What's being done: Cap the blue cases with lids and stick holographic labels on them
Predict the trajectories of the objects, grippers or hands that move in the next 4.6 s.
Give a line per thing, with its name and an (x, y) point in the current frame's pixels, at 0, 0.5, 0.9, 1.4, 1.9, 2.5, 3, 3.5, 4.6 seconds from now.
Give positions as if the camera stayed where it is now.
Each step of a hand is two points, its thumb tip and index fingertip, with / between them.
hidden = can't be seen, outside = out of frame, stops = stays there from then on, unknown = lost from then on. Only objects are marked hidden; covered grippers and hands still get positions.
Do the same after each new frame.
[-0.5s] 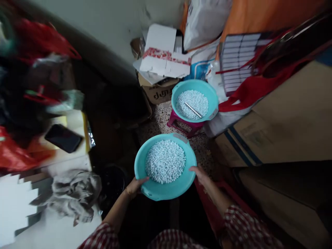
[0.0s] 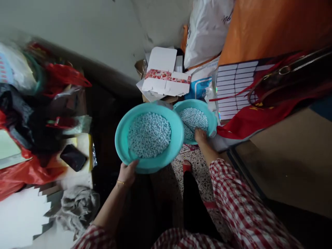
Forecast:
turquoise plastic basin: (149, 137) (174, 111) (180, 111) (176, 108) (165, 110) (147, 148) (154, 157) (161, 165) (156, 162)
gray cloth rag: (77, 210) (77, 210) (77, 210) (77, 210) (77, 210) (77, 210) (77, 210) (77, 210) outside
left hand: (140, 159)/(138, 155) (163, 128)/(155, 113) (173, 131)/(167, 116) (174, 129)/(165, 116) (163, 132)/(153, 121) (152, 169)/(150, 163) (148, 207)/(146, 204) outside outside
right hand: (197, 131)/(195, 131) (208, 141)/(204, 134) (202, 142)/(199, 135) (201, 142)/(198, 135) (204, 138)/(199, 131) (168, 153)/(169, 148) unknown

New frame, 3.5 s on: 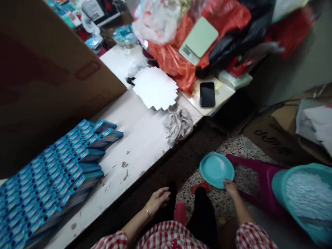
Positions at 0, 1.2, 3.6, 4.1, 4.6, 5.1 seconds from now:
turquoise plastic basin: (217, 169) (197, 171) stops
gray cloth rag: (178, 124) (124, 175) (165, 134) (188, 113) (184, 109) (184, 109)
metal bowl of blue and silver lids: hidden hidden hidden (201, 184) (162, 155) (132, 155)
left hand: (170, 192)/(169, 188) (114, 183)/(122, 173) (163, 135)/(164, 128) (182, 113)/(175, 108) (118, 188)/(122, 183) (102, 181)/(104, 171)
right hand: (224, 178)/(221, 175) (111, 191)/(111, 182) unknown

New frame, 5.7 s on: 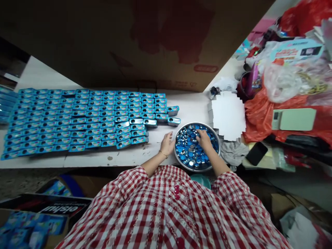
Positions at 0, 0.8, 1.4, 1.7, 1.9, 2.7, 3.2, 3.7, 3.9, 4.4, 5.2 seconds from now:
handful of small blue and silver lids: hidden (191, 144) (156, 133) (154, 128) (155, 123) (153, 127) (153, 126) (145, 126) (142, 126) (140, 126) (147, 123)
left hand: (178, 140)/(176, 134) (192, 136)/(195, 137) (157, 127)/(159, 126) (154, 121)/(156, 120) (153, 118)/(155, 116) (153, 121)/(155, 120) (152, 120)/(154, 119) (144, 120)/(146, 120) (141, 120)/(142, 120) (139, 120)/(141, 119) (147, 116)/(149, 117)
right hand: (197, 137)/(195, 131) (200, 134)/(198, 132) (172, 109)/(170, 108) (171, 111)/(172, 107) (170, 109)/(170, 106) (172, 120)/(172, 118) (163, 119)/(162, 117) (158, 115)/(156, 115) (159, 114)/(157, 115) (159, 116)/(158, 110) (151, 117)/(149, 118)

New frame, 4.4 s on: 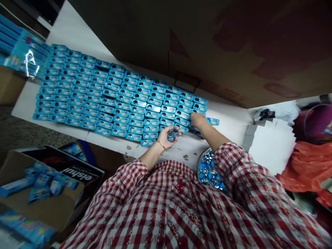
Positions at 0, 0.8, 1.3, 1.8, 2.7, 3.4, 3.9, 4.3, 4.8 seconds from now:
handful of small blue and silver lids: (173, 134) (180, 132) (176, 130) (178, 129) (179, 132) (171, 135) (168, 134) (166, 135) (169, 132)
left hand: (173, 127)/(176, 127) (182, 124)/(185, 126) (178, 122)/(181, 123) (179, 115)/(184, 123) (180, 123)/(183, 127) (173, 126)/(176, 129) (170, 125)/(174, 123) (168, 125)/(168, 126) (174, 123)/(174, 123)
right hand: (191, 124)/(191, 116) (187, 127)/(183, 127) (192, 118)/(194, 111) (181, 122)/(179, 119) (187, 141)/(183, 140) (191, 153)/(188, 152) (209, 106)/(209, 106) (199, 112)/(198, 111) (193, 113)/(195, 107)

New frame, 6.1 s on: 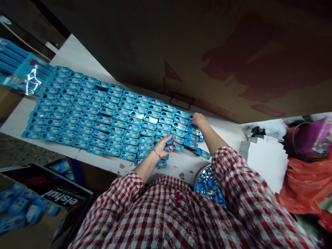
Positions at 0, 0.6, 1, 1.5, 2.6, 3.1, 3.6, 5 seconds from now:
handful of small blue and silver lids: (169, 145) (176, 145) (170, 143) (170, 143) (156, 146) (155, 135) (157, 137) (144, 149)
left hand: (173, 136)/(173, 137) (178, 136)/(180, 135) (173, 136)/(177, 132) (173, 136)/(176, 133) (156, 136)/(160, 134) (154, 128)/(158, 126) (157, 130)/(160, 127) (143, 140)/(149, 136)
right hand: (190, 124)/(192, 120) (178, 134)/(177, 135) (193, 117)/(193, 114) (184, 123)/(183, 118) (181, 112)/(178, 110) (176, 112)/(177, 107) (170, 124)/(170, 125) (161, 130)/(159, 125)

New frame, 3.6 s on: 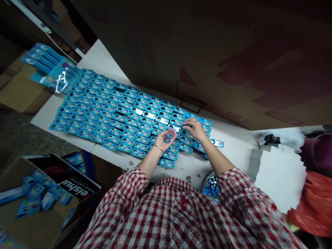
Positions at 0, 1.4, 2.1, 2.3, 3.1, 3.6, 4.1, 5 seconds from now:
handful of small blue and silver lids: (168, 137) (155, 148) (154, 149) (158, 147) (164, 150) (159, 148) (160, 142) (157, 144)
left hand: (169, 131)/(171, 128) (155, 139)/(161, 136) (157, 141)/(163, 140) (160, 138)/(166, 138) (171, 141)/(169, 144) (165, 137)/(166, 139) (160, 133)/(167, 135) (159, 130)/(165, 132)
right hand: (181, 125)/(181, 127) (172, 130)/(171, 126) (183, 146)/(185, 142) (181, 146)/(186, 140) (167, 148)/(165, 148) (185, 140)/(184, 138) (174, 137)/(175, 133) unknown

